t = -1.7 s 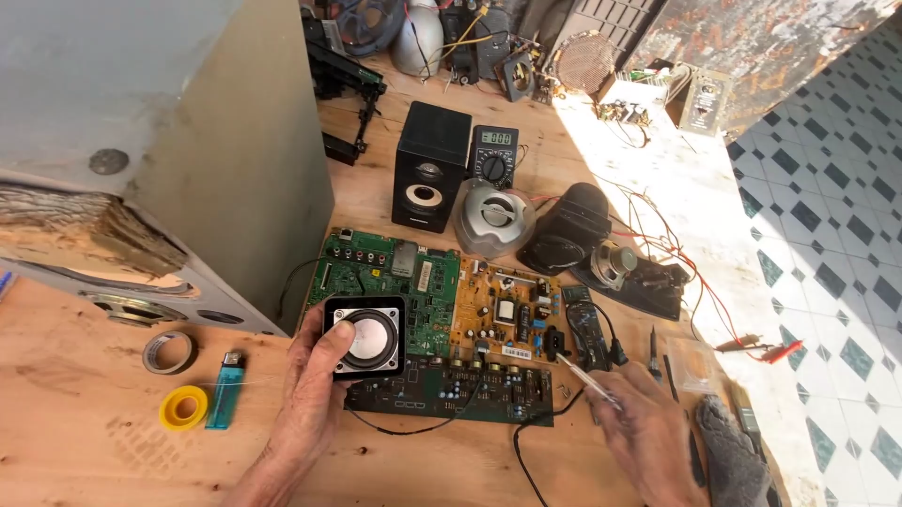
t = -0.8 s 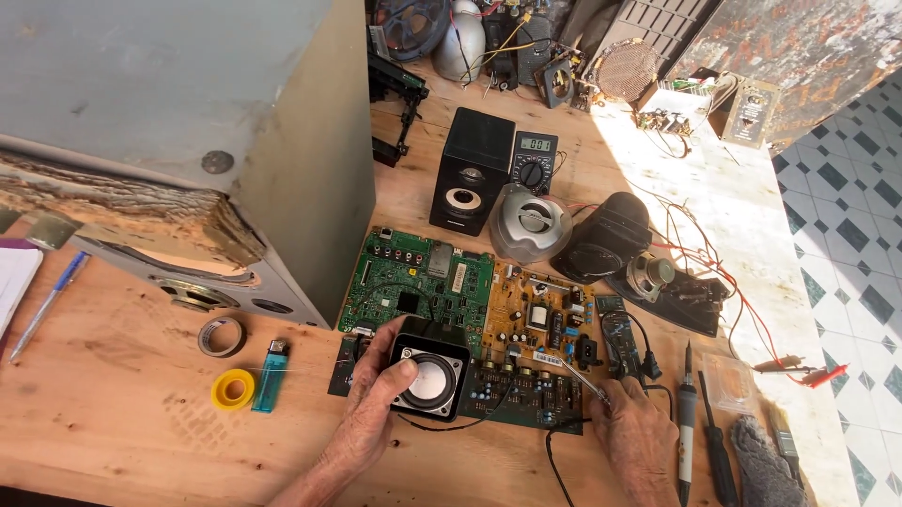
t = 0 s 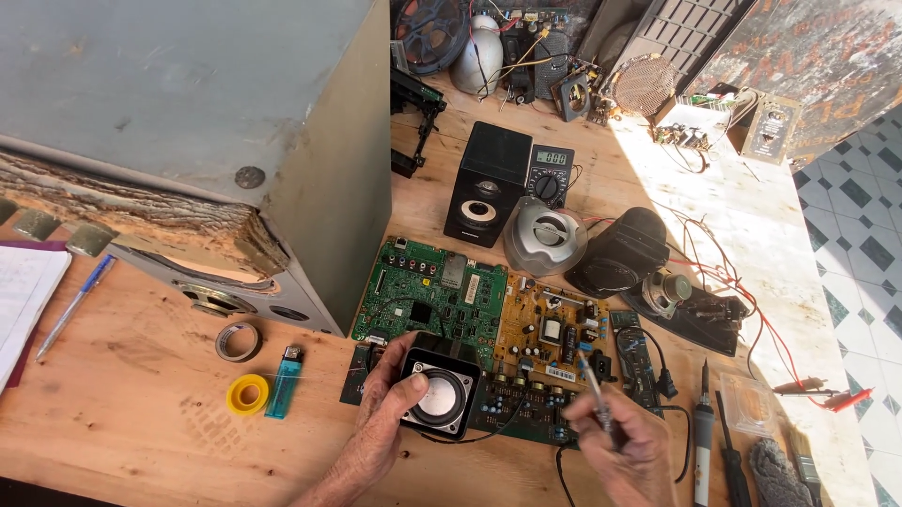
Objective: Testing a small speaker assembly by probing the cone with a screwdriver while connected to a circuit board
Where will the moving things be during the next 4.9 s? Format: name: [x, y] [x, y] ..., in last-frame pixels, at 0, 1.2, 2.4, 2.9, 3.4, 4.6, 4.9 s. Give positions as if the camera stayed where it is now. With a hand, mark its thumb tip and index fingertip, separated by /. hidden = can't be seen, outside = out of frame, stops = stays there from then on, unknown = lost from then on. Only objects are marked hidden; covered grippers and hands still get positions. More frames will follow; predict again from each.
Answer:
small black cube speaker with silver cone: [438, 392] [439, 410] [441, 415] [436, 407] [437, 409] [438, 401] [439, 386]
thin clear-handled screwdriver: [598, 396] [503, 405] [513, 403] [520, 397] [525, 390] [513, 356] [506, 343]
left hand: [420, 378]/[429, 335] [430, 408]/[437, 343] [454, 450]/[437, 349] [449, 440]/[423, 345] [453, 445]/[424, 348] [459, 428]/[418, 348] [452, 410]/[422, 340]
right hand: [585, 431]/[570, 412] [469, 401]/[495, 393] [479, 404]/[491, 393] [477, 404]/[489, 392] [478, 410]/[475, 403] [474, 386]/[484, 384] [469, 368]/[477, 375]

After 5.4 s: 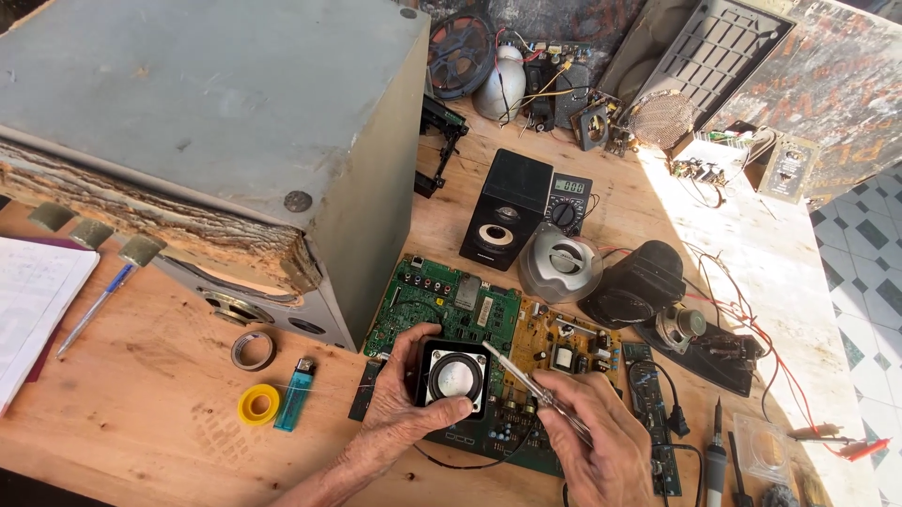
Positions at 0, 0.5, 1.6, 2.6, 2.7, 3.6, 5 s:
small black cube speaker with silver cone: [454, 377] [455, 375] [455, 386] [451, 375] [451, 369] [478, 336] [475, 333]
thin clear-handled screwdriver: [537, 390] [542, 395] [539, 395] [525, 390] [526, 385] [550, 356] [545, 349]
left hand: [468, 402]/[440, 328] [466, 396]/[443, 326] [467, 409]/[447, 339] [467, 400]/[437, 322] [468, 395]/[437, 316] [495, 360]/[461, 286] [487, 360]/[455, 287]
right hand: [547, 410]/[537, 375] [561, 416]/[547, 381] [562, 419]/[546, 398] [554, 405]/[542, 393] [562, 399]/[542, 381] [575, 442]/[564, 355] [556, 361]/[562, 361]

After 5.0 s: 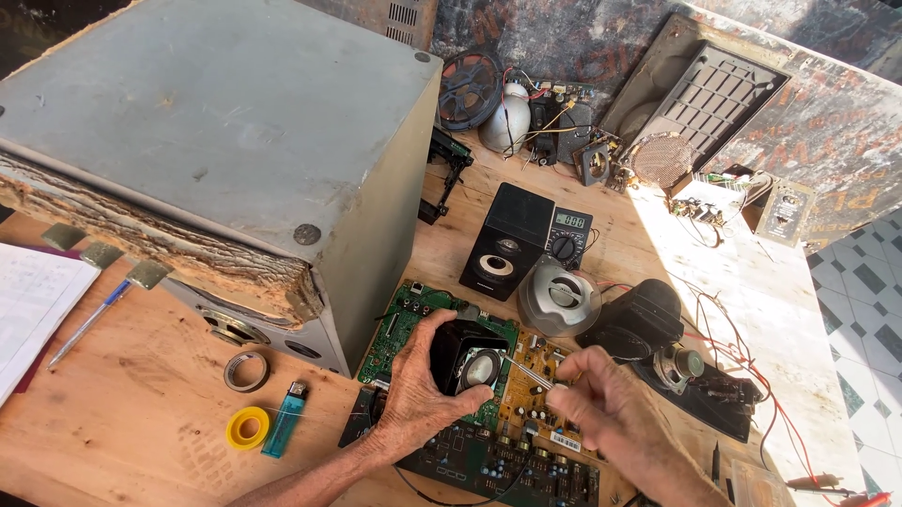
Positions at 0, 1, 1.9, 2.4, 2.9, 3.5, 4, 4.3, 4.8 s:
thin clear-handled screwdriver: [543, 382] [544, 380] [548, 384] [548, 390] [564, 398] [560, 401] [548, 398] [545, 396] [553, 387]
left hand: [484, 390]/[455, 314] [484, 391]/[455, 316] [483, 390]/[452, 315] [486, 394]/[459, 318] [486, 398]/[465, 325] [487, 401]/[467, 327] [491, 406]/[471, 332] [487, 401]/[464, 325] [484, 394]/[453, 315]
right hand: [554, 395]/[560, 394] [578, 402]/[564, 386] [573, 403]/[565, 387] [559, 414]/[563, 387] [583, 421]/[587, 406] [582, 421]/[586, 412] [570, 415]/[574, 421] [560, 417]/[565, 420] [570, 406]/[576, 398]

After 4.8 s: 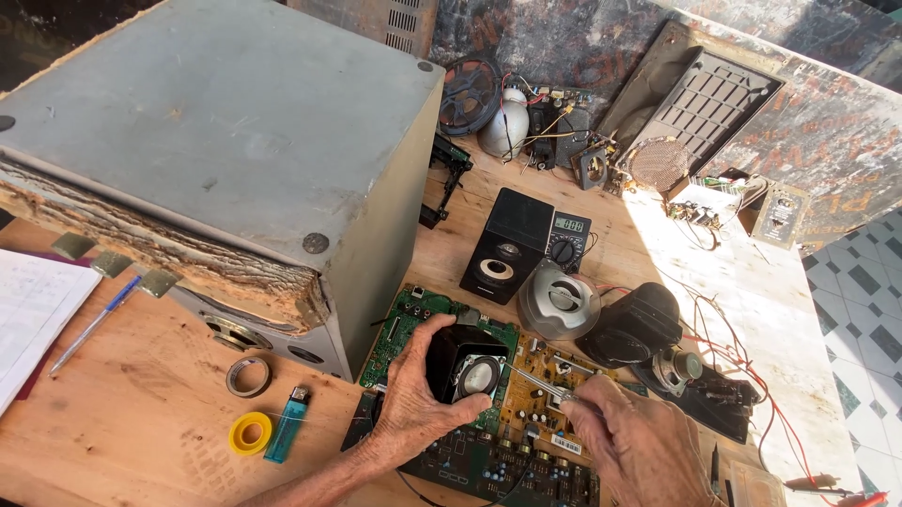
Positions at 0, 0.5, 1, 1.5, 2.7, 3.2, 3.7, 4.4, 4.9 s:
small black cube speaker with silver cone: [472, 370] [472, 372] [479, 379] [468, 371] [457, 386] [459, 389] [464, 398] [460, 386] [463, 381]
thin clear-handled screwdriver: [554, 390] [535, 389] [568, 400] [621, 402] [610, 485] [608, 486] [657, 484] [478, 413] [476, 415]
left hand: [486, 397]/[454, 319] [486, 401]/[460, 324] [494, 407]/[465, 326] [482, 399]/[452, 327] [470, 408]/[449, 348] [472, 409]/[452, 353] [463, 405]/[458, 351] [432, 381]/[438, 346] [435, 385]/[438, 346]
right hand: [571, 409]/[577, 400] [545, 417]/[563, 420] [578, 412]/[598, 412] [629, 433]/[632, 419] [614, 501]/[610, 491] outside/[618, 492] [627, 485]/[642, 478] [460, 421]/[455, 417] [462, 422]/[460, 398]

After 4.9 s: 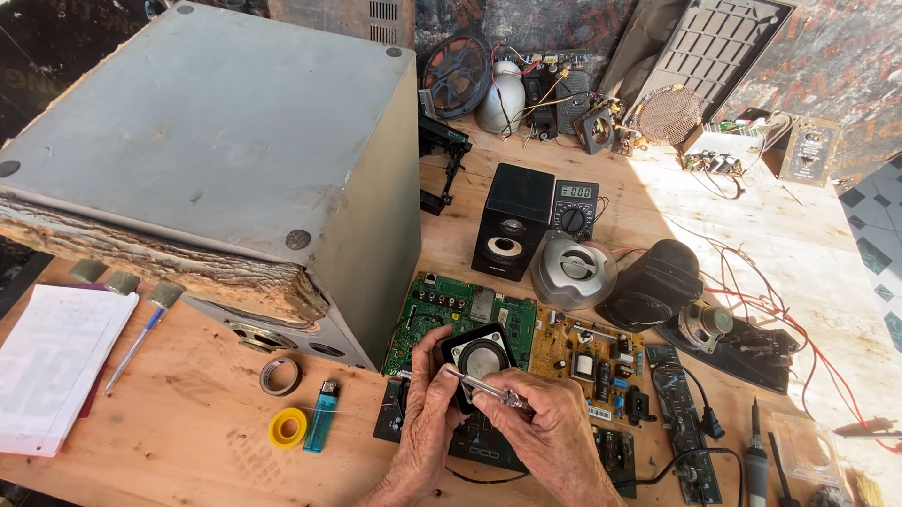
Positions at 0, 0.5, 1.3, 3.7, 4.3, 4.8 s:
small black cube speaker with silver cone: [478, 361] [480, 363] [481, 371] [466, 379] [486, 361] [489, 363]
left hand: [448, 367]/[451, 329] [451, 366]/[454, 334] [458, 369]/[460, 340] [437, 371]/[441, 354] [463, 374]/[460, 343] [469, 380]/[466, 338]
right hand: [479, 400]/[476, 377] [476, 396]/[478, 391] [477, 394]/[479, 404] unknown

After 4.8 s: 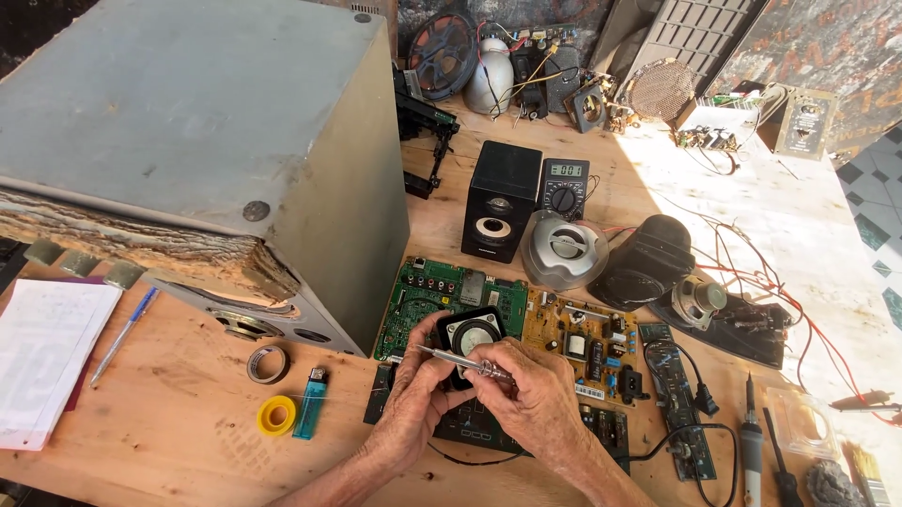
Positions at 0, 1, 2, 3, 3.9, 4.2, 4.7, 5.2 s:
small black cube speaker with silver cone: [472, 341] [462, 340] [457, 336] stops
thin clear-handled screwdriver: [471, 365] [468, 364] [472, 350] [501, 365] [502, 385] [494, 384] [467, 381] [470, 378]
left hand: [451, 358]/[450, 317] [449, 373]/[434, 314] [446, 373]/[426, 309] [435, 364]/[424, 308] [436, 366]/[417, 309] [443, 371]/[416, 309] stops
right hand: [470, 369]/[474, 358] [455, 379]/[459, 368] [459, 370]/[458, 361] [506, 383]/[502, 362] [526, 404]/[517, 377] [525, 404]/[517, 376] [518, 396]/[497, 387] [524, 404]/[495, 382]

